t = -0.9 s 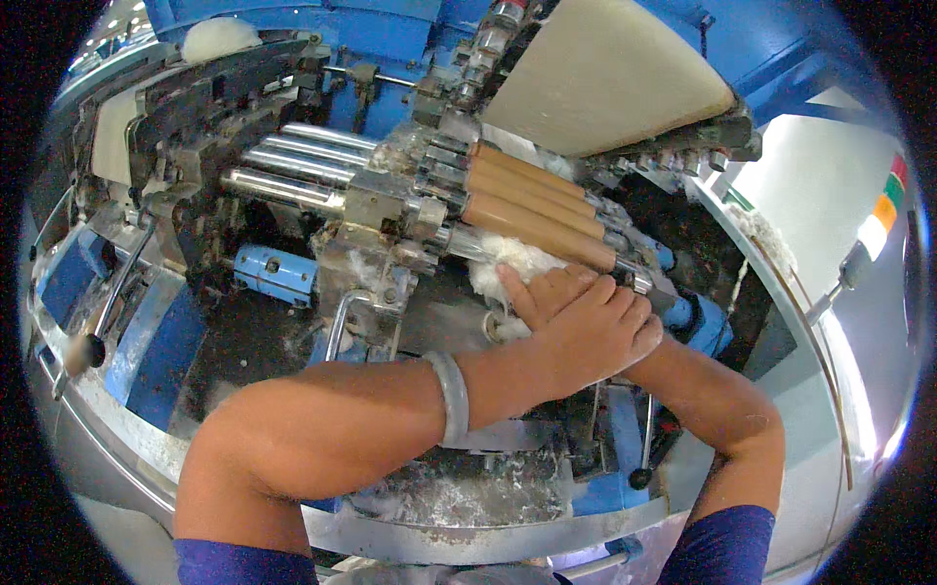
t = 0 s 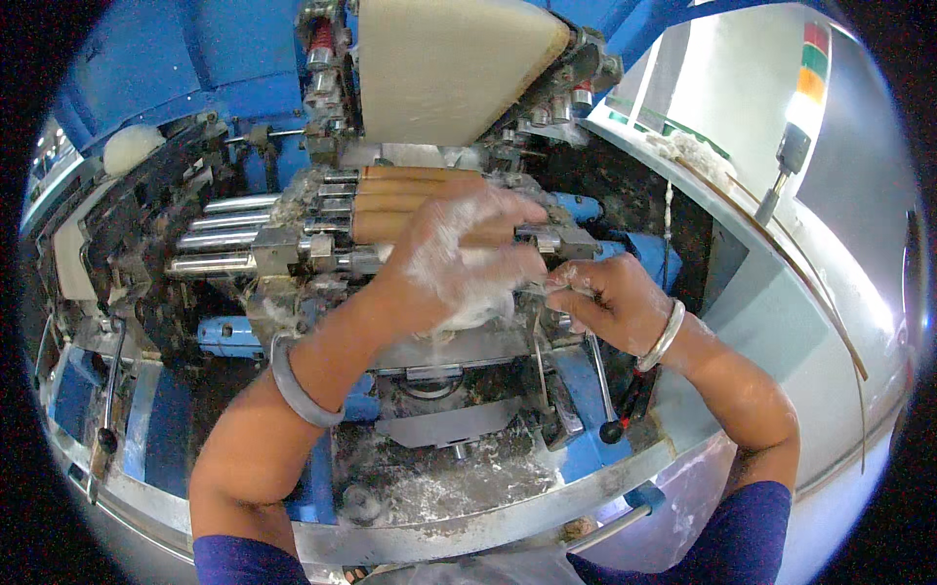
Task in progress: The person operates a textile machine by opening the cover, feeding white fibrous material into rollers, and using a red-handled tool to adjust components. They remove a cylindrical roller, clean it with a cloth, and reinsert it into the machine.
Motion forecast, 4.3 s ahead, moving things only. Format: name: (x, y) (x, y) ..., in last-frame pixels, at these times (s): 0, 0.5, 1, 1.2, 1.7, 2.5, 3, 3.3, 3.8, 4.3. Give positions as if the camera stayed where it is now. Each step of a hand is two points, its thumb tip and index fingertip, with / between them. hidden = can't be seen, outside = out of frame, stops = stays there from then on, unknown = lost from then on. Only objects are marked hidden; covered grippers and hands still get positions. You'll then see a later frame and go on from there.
white cotton fibre clump: (471, 300) (475, 297) (413, 271) (413, 271) (413, 271) (428, 266) (433, 272) (454, 279) (440, 269) (416, 271)
small thin metal hook tool: (553, 284) (582, 273) (545, 222) (555, 222) (576, 223) (578, 182) (540, 219) (520, 239) hidden hidden
left hand: (537, 255)/(533, 216) (502, 251)/(496, 248) (535, 270)/(520, 272) (583, 406)/(556, 389) (442, 254)/(452, 243) (472, 303)/(500, 284) (538, 412)/(542, 398) (435, 266)/(454, 248) (442, 190)/(445, 174) (553, 305)/(549, 275)
right hand: (559, 297)/(554, 285) (575, 270)/(566, 268) (563, 223)/(543, 207) (565, 219)/(552, 209) (587, 227)/(586, 226) (603, 199)/(594, 198) (511, 276)/(509, 271) (533, 251)/(541, 248) (471, 296)/(456, 282) (492, 288)/(472, 271)

